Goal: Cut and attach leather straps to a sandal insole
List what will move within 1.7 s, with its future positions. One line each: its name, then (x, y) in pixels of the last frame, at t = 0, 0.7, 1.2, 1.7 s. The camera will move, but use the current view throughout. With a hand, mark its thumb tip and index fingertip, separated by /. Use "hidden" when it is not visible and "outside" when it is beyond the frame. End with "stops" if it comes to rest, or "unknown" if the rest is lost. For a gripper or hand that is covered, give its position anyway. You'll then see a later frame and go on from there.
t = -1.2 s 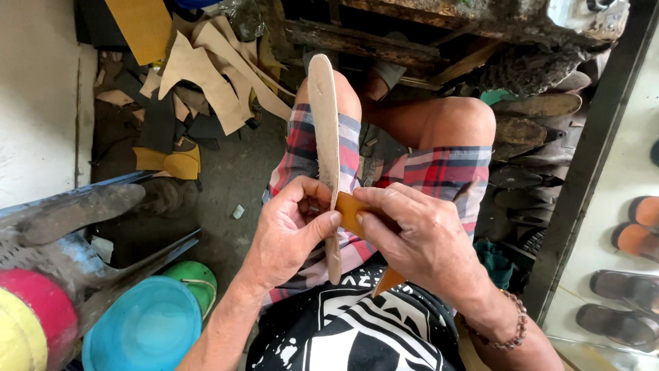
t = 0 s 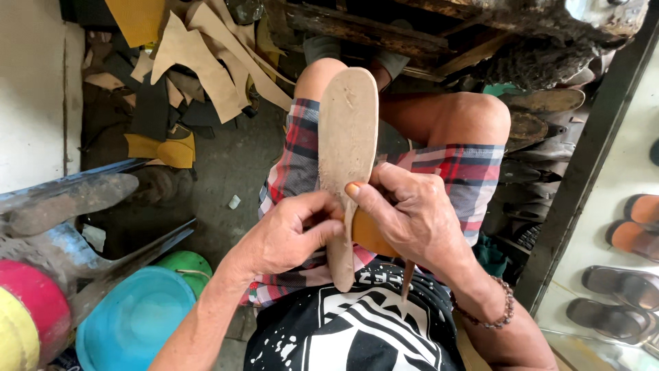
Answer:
beige sandal insole: (345, 173) (342, 168) (352, 135) (322, 153)
orange-brown leather strap: (371, 235) (365, 224) (369, 192) (343, 208)
left hand: (338, 223)/(335, 229) (339, 224)/(335, 231) (328, 266)/(313, 278) (322, 198)/(312, 215)
right hand: (354, 187)/(382, 204) (363, 178)/(370, 199) (376, 149)/(383, 164) (333, 155)/(361, 180)

